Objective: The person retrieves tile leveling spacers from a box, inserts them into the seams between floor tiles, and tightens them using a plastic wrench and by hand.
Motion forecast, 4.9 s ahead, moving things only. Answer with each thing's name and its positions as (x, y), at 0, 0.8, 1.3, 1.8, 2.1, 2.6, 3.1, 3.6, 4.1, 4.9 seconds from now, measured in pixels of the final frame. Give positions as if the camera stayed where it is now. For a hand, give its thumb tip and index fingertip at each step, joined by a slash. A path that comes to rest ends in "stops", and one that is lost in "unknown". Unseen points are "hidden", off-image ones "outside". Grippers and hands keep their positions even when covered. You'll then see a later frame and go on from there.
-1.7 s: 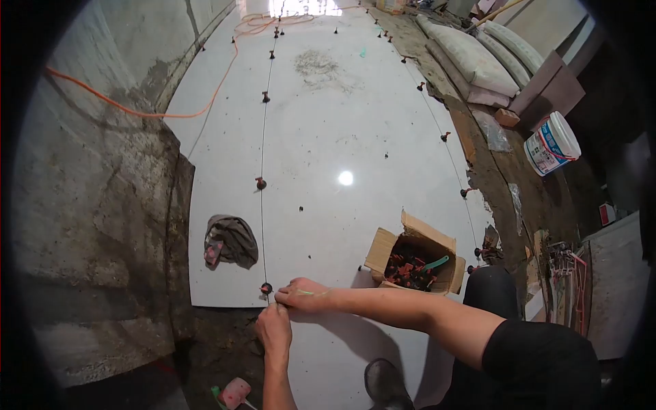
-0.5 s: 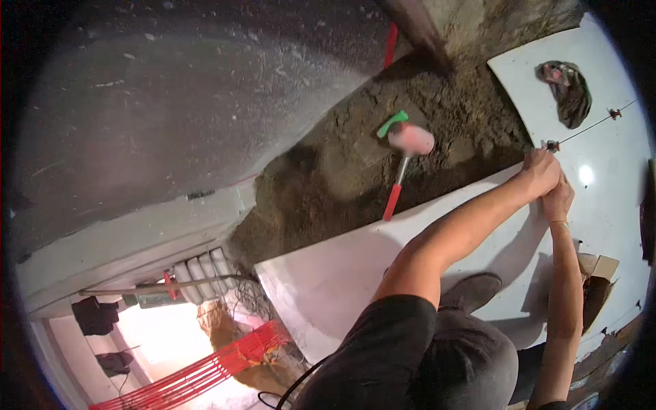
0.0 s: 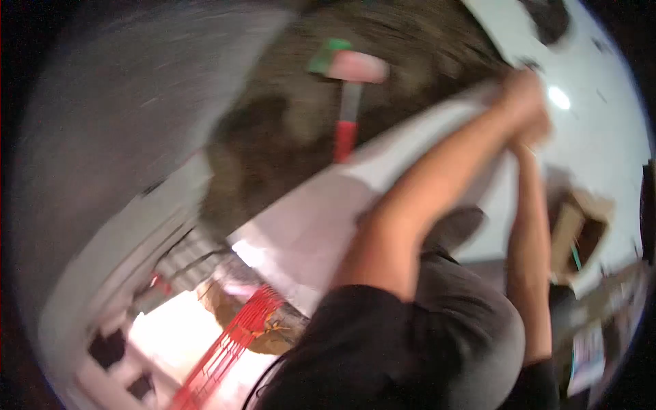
open cardboard box of spacers: (579, 236) (579, 236) (578, 236) (614, 210) (612, 203) stops
black and red tile leveling spacer: hidden hidden hidden hidden hidden (621, 242) (622, 281) (556, 241) (559, 229) (561, 236)
left hand: (527, 98)/(519, 90) (522, 72)/(513, 75) (574, 240)/(570, 213) (597, 213)/(593, 207) (554, 234)/(547, 237) (556, 225)/(557, 216) (536, 264)/(557, 246) (545, 244)/(544, 236) (533, 239)/(530, 239) (562, 239)/(557, 226)
right hand: (522, 102)/(527, 104) (512, 176)/(519, 170) (587, 269)/(601, 265) (612, 271)/(614, 267) (624, 266)/(626, 268) (622, 249)/(622, 246) (617, 293)/(618, 285) (558, 251)/(555, 246) (561, 239)/(562, 236) (563, 245)/(554, 247)

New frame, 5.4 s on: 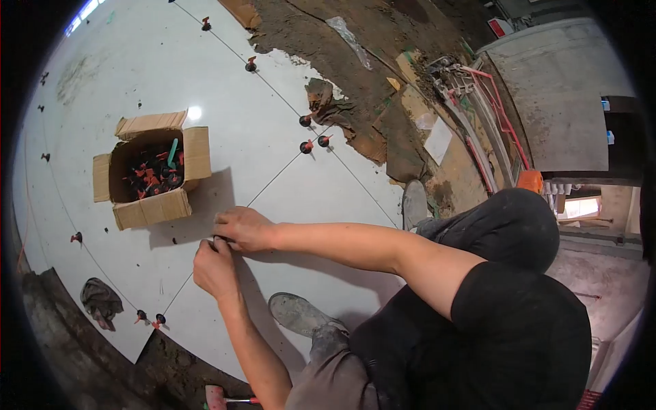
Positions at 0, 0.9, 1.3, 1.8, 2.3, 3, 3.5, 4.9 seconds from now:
left hand: (218, 239)/(214, 250) (218, 240)/(217, 248) (216, 239)/(216, 247) (214, 242)/(216, 250) (212, 243)/(215, 250) (215, 243)/(220, 250) (214, 238)/(214, 248) (210, 276)/(189, 275)
right hand: (228, 243)/(219, 234) (227, 243)/(224, 236) (225, 243)/(225, 237) (222, 247)/(219, 234) (226, 241)/(214, 234) (222, 247)/(226, 240) (226, 241)/(228, 240) (158, 171)/(151, 173)

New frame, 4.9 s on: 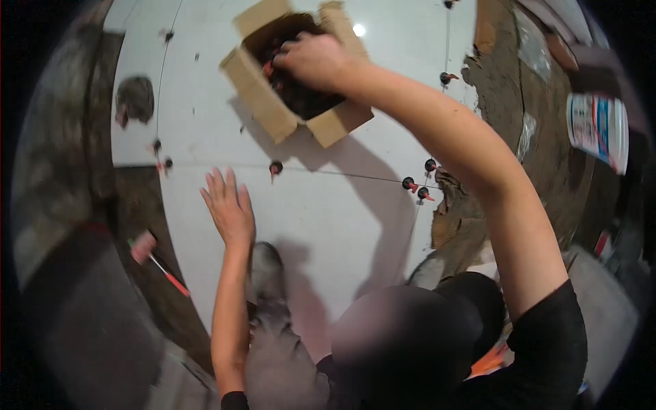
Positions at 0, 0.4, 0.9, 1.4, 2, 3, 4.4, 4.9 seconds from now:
black and red tile leveling spacer: hidden hidden hidden (414, 266) (425, 315) hidden (420, 297) (426, 257)
left hand: (243, 188)/(227, 170) (220, 314)/(207, 304) (321, 321)/(291, 306) (329, 325)/(294, 308) (325, 331)/(297, 319) (374, 310)/(354, 319) (416, 294)/(415, 280) (401, 277)/(390, 270)
right hand: (292, 71)/(284, 65) (294, 75)/(299, 71) (290, 83)/(288, 76) (435, 273)/(426, 266) (425, 326)/(425, 321) (440, 312)/(440, 308) (424, 301)/(421, 292) (437, 259)/(436, 254)

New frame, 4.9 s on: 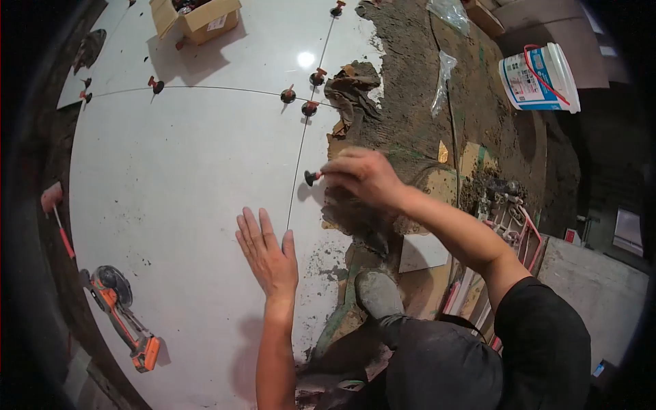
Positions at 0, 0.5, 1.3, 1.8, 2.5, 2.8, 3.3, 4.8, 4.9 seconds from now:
black and red tile leveling spacer: (313, 177) (298, 173) (315, 225) (321, 224) (290, 189) (290, 189) (293, 184) (290, 194) (292, 194)
left hand: (288, 232)/(263, 208) (284, 230)/(267, 210) (311, 240)/(295, 225) (322, 246)/(310, 226) (281, 243)/(256, 231) stops
right hand: (332, 181)/(327, 171) (316, 172)/(306, 165) (328, 228)/(320, 221) (332, 225)/(323, 220) (306, 191)/(296, 190) (303, 193)/(302, 188) (306, 189)/(301, 187) (297, 201)/(305, 195) (301, 200)/(306, 193)

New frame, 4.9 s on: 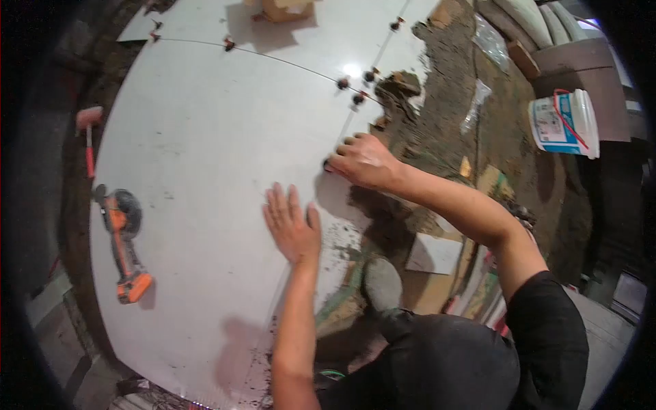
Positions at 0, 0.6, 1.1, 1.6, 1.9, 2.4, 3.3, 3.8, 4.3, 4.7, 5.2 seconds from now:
green plastic wrench: hidden outside outside outside outside (346, 28) (418, 136) (425, 136) (425, 136) (425, 136) (417, 136)
left hand: (309, 204)/(291, 187) (310, 204)/(290, 187) (310, 206)/(292, 187) (313, 196)/(298, 180) (319, 151)/(309, 133) (273, 130)/(255, 115) (339, 164)/(339, 150) (333, 163)/(332, 162) (335, 165)/(330, 165) (337, 164)/(326, 166) (299, 167)/(298, 163)
right hand: (337, 168)/(343, 163) (337, 170)/(341, 166) (332, 167)/(342, 164) (352, 148)/(358, 147) (354, 142)/(355, 138) outside (438, 147)/(438, 141) (340, 171)/(334, 155) (333, 172)/(343, 162) (333, 170)/(343, 167) (423, 141)/(430, 133)

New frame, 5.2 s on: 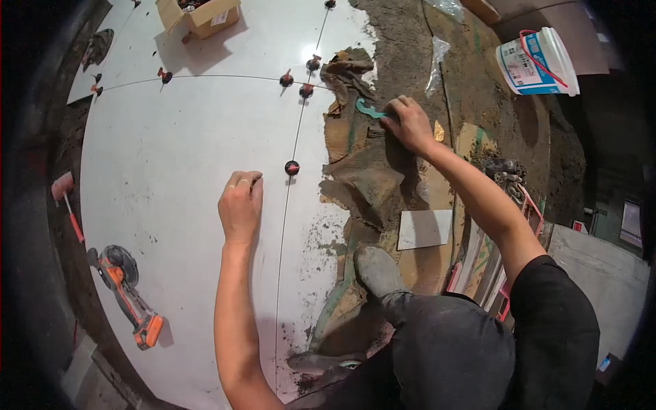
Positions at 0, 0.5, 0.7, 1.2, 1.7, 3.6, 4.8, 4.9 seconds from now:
green plastic wrench: (377, 114) (305, 151) (298, 158) (303, 163) (301, 167) hidden (384, 114) (384, 114)
left hand: (260, 182)/(259, 177) (276, 183)/(274, 180) (275, 185)/(272, 181) (299, 175)/(290, 173) (298, 172)/(291, 173) (294, 171)/(290, 170) (284, 198)/(255, 161) unknown
right hand: (385, 117)/(391, 107) (317, 148)/(326, 148) (307, 160)/(317, 154) (309, 166)/(317, 165) (307, 170)/(314, 178) (304, 178)/(299, 188) (349, 131)/(350, 127) (348, 132)/(349, 129)

